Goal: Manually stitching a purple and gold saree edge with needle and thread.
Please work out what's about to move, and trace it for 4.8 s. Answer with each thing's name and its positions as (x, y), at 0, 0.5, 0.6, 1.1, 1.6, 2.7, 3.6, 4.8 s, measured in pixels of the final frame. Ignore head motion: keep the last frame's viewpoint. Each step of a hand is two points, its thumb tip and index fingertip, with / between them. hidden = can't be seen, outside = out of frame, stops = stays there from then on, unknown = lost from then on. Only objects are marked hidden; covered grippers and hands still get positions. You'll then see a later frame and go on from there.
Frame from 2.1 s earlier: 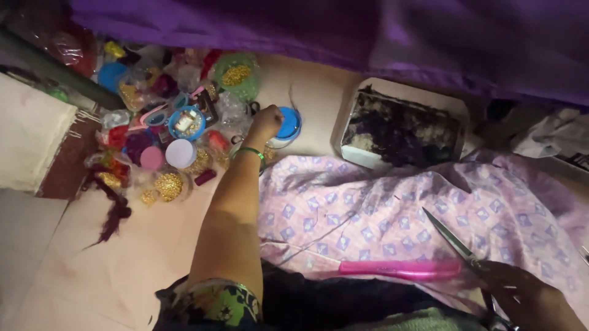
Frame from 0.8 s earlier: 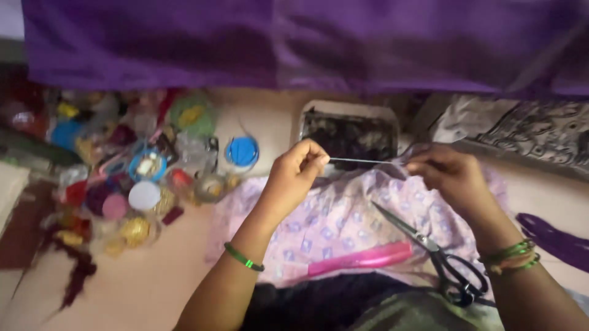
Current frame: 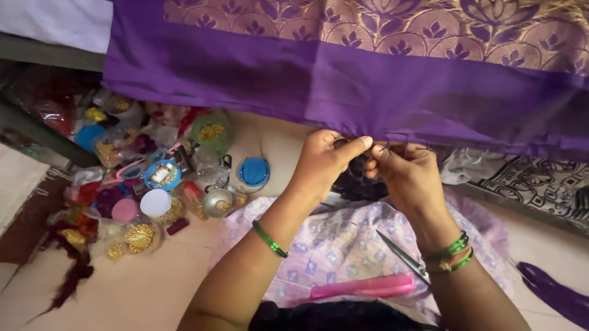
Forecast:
needle with pale thread: (382, 150) (381, 148) (383, 150) (383, 148) (375, 133) (324, 175) (390, 150) (376, 194)
left hand: (367, 140)/(368, 146) (369, 142)/(372, 146) (369, 142)/(374, 146) (370, 141)/(368, 145) (366, 137)/(365, 138) (259, 224)/(256, 219) (375, 128)/(372, 157) (362, 147)/(373, 150)
right hand: (379, 149)/(375, 146) (379, 150)/(377, 147) (379, 146)/(378, 143) (388, 156)/(393, 153) (399, 129)/(405, 132) (384, 133)/(387, 131) (416, 137)/(427, 146) (385, 281)/(381, 280)

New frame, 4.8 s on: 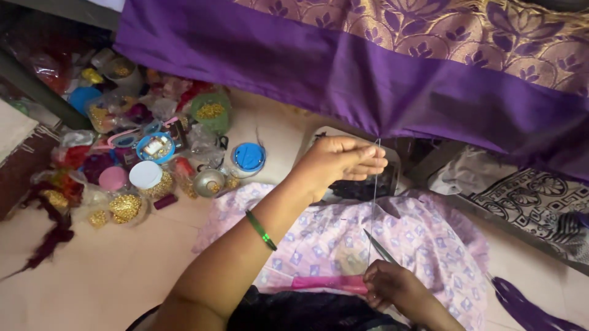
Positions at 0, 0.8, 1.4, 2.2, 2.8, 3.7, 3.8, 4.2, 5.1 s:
needle with pale thread: (375, 198) (348, 182) (368, 151) (369, 151) (347, 176) (371, 166) (377, 166) (418, 163) (359, 173)
left hand: (369, 148)/(378, 153) (369, 150)/(374, 152) (367, 157)/(372, 150) (362, 152)/(368, 142) (360, 153)/(369, 146) (359, 154)/(368, 142) (359, 153)/(367, 141) (357, 149)/(363, 136) (344, 129)/(344, 132)
right hand: (372, 286)/(368, 284) (392, 241)/(387, 231) (388, 148)/(389, 145) (389, 144)/(387, 139) (352, 185)/(354, 179) (435, 313)/(429, 270) (451, 311)/(452, 270) (487, 286)/(500, 265) (381, 296)/(384, 266)

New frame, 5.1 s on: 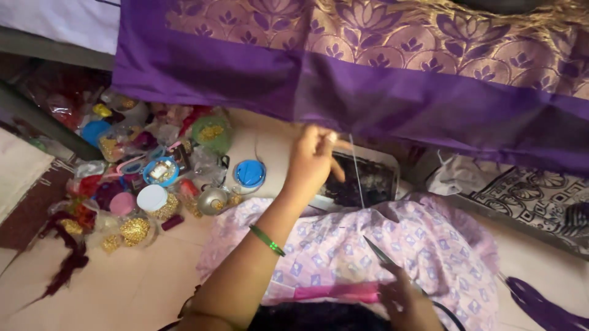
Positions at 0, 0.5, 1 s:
left hand: (334, 134)/(334, 137) (353, 165)/(359, 170) (353, 168)/(356, 169)
right hand: (387, 295)/(388, 265) (369, 163)/(361, 158) (370, 176)/(369, 173)

